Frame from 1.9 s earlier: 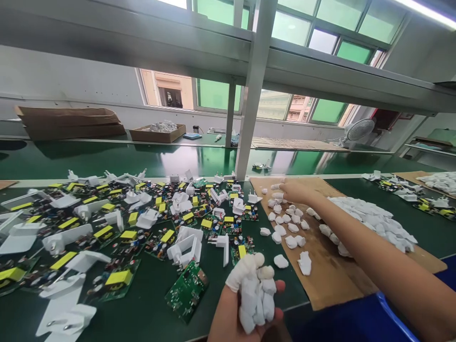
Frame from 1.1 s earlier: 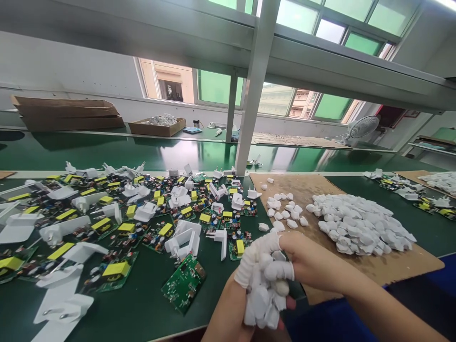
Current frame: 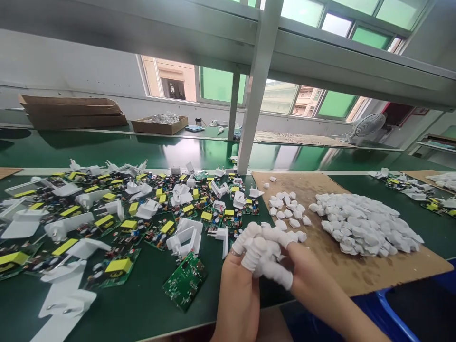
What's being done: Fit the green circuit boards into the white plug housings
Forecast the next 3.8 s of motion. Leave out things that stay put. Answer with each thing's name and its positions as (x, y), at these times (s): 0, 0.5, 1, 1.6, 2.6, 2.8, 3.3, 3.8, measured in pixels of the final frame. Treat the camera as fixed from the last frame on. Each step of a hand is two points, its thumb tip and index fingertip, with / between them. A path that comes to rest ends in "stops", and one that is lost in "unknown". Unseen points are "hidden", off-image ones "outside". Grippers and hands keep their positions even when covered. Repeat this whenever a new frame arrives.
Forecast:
handful of soft white pads: (264, 255) (273, 263) (284, 265) (290, 262) (289, 265) (293, 264) (307, 257) (327, 255)
left hand: (267, 241)/(252, 221) (253, 237)/(251, 230) (288, 272)/(255, 231) (297, 261)/(258, 227) (282, 253)/(284, 255) (279, 244)/(283, 249) (307, 245)/(295, 239) (335, 229)/(325, 231)
right hand: (262, 270)/(258, 250) (286, 248)/(283, 243) (312, 258)/(311, 252) (325, 238)/(309, 229) (315, 259)/(303, 250) (325, 266)/(323, 257) (360, 256)/(338, 246) (364, 247)/(341, 246)

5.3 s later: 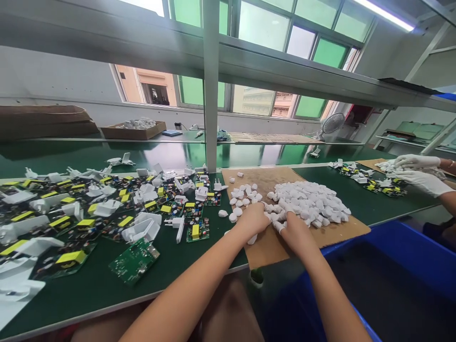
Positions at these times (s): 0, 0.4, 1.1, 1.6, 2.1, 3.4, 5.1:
handful of soft white pads: (266, 223) (272, 228) (263, 226) (256, 223) (256, 223) hidden hidden
left hand: (269, 216)/(264, 217) (266, 231)/(269, 225) (263, 206)/(261, 200) (243, 211)/(242, 206) unknown
right hand: (284, 225)/(283, 226) (284, 223)/(286, 217) (268, 224)/(268, 217) (291, 204)/(291, 209) (274, 197)/(272, 198) (239, 223)/(234, 214) unknown

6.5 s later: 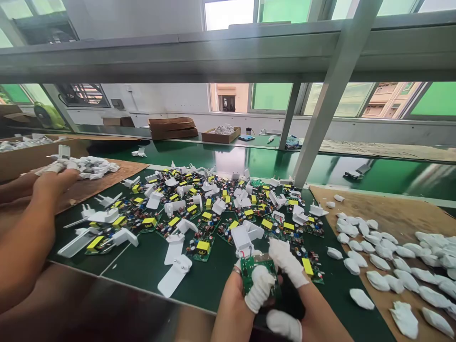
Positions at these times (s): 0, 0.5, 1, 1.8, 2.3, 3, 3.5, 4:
green circuit board with white plug: (256, 273) (259, 282) (263, 275) (262, 277) (265, 279) (259, 295) (270, 269) (280, 266)
soft white pad: (264, 279) (265, 283) (267, 286) (265, 282) (271, 285) (269, 295) hidden hidden
soft white pad: hidden hidden hidden hidden hidden hidden (342, 246) (290, 283)
left hand: (270, 272)/(262, 250) (267, 274)/(266, 252) (259, 268)/(261, 257) (260, 262)/(260, 250) (281, 287)/(271, 259) (251, 278)/(255, 253) (292, 269)/(260, 235) (306, 269)/(295, 246)
right hand: (268, 281)/(265, 263) (266, 247)/(247, 265) (271, 270)/(256, 251) (273, 279)/(264, 252) (280, 262)/(260, 256) (314, 273)/(302, 240) (355, 258)/(342, 256) (295, 286)/(288, 262)

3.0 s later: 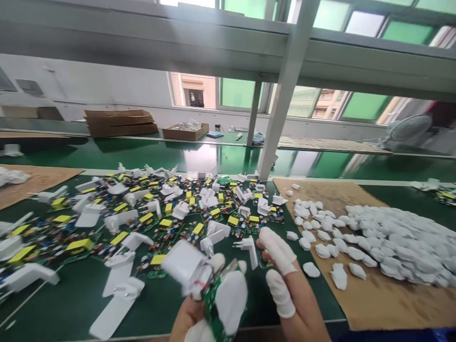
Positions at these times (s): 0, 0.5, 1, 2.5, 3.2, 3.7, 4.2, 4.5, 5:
green circuit board with white plug: (222, 302) (237, 268) (242, 264) (246, 273) (255, 272) (245, 287) (231, 259) (245, 172) (227, 169)
soft white pad: hidden (299, 231) (250, 282) hidden (238, 276) (231, 283) (233, 252) hidden hidden
left hand: (210, 288)/(219, 257) (253, 266)/(227, 236) (265, 263)/(258, 241) (235, 257)/(235, 248) (237, 286)/(246, 258) (210, 288)/(225, 284) (216, 277)/(215, 255) (239, 264)/(249, 245) (269, 276)/(266, 248)
right hand: (272, 265)/(263, 234) (309, 240)/(299, 239) (254, 284)/(250, 259) (257, 283)/(257, 250) (259, 291)/(255, 248) (246, 294)/(246, 250) (251, 255)/(246, 220) (246, 175)/(247, 168) (277, 182)/(280, 182)

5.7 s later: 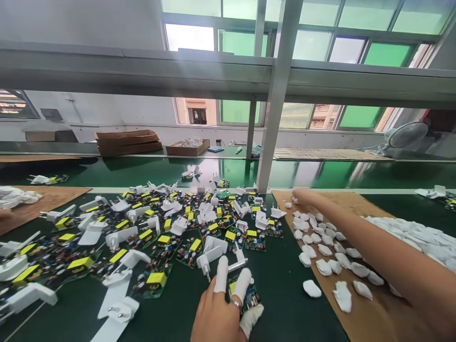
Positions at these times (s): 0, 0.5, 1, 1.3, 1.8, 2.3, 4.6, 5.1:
green circuit board with white plug: (246, 294) (227, 289) (230, 289) (227, 287) (234, 299) (232, 296) (252, 302) (248, 306)
soft white pad: hidden (292, 264) (253, 296) (240, 298) (237, 308) (238, 310) hidden hidden
left hand: (237, 305)/(240, 274) (234, 293)/(222, 268) (214, 275)/(232, 265) (235, 284)/(237, 271) (245, 294)/(242, 271) (234, 283)/(237, 269) (265, 299)/(261, 275) (256, 306)/(255, 272)
right hand: (290, 198)/(293, 199) (296, 263)/(283, 251) (260, 304)/(255, 286) (252, 298)/(238, 278) (239, 328)/(239, 263) (244, 297)/(234, 266) (251, 319)/(242, 296) (263, 296)/(244, 283)

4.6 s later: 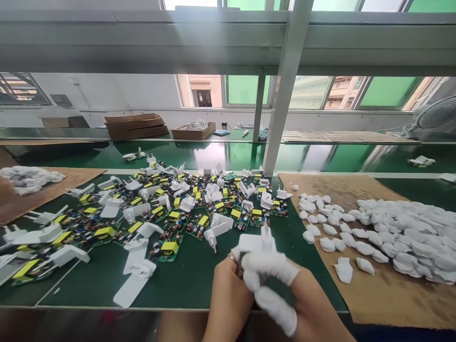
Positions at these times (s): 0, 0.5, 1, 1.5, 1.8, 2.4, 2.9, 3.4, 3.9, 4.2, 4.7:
green circuit board with white plug: (255, 269) (251, 271) (266, 254) (274, 285) (272, 275) (273, 272) (275, 273) (261, 267) (252, 259) (256, 199) (256, 157)
soft white pad: (252, 279) (251, 281) (250, 283) (250, 284) (251, 270) (255, 271) (259, 272) (248, 263) (238, 255) (242, 199) hidden
left hand: (267, 267)/(265, 247) (258, 273)/(259, 245) (256, 252)/(250, 227) (263, 299)/(269, 280) (252, 279)/(253, 252) (260, 268)/(267, 252) (259, 282)/(271, 252) (249, 264)/(256, 252) (232, 255)/(248, 250) (211, 245)/(220, 233) (228, 254)/(237, 242)
right hand: (254, 281)/(246, 262) (266, 264)/(248, 252) (262, 268)/(273, 231) (266, 250)/(256, 257) (270, 261)/(263, 241) (282, 278)/(279, 245) (277, 285)/(273, 243) (266, 270)/(259, 239) (250, 265)/(248, 228) (253, 207)/(251, 183) (248, 158)/(250, 154)

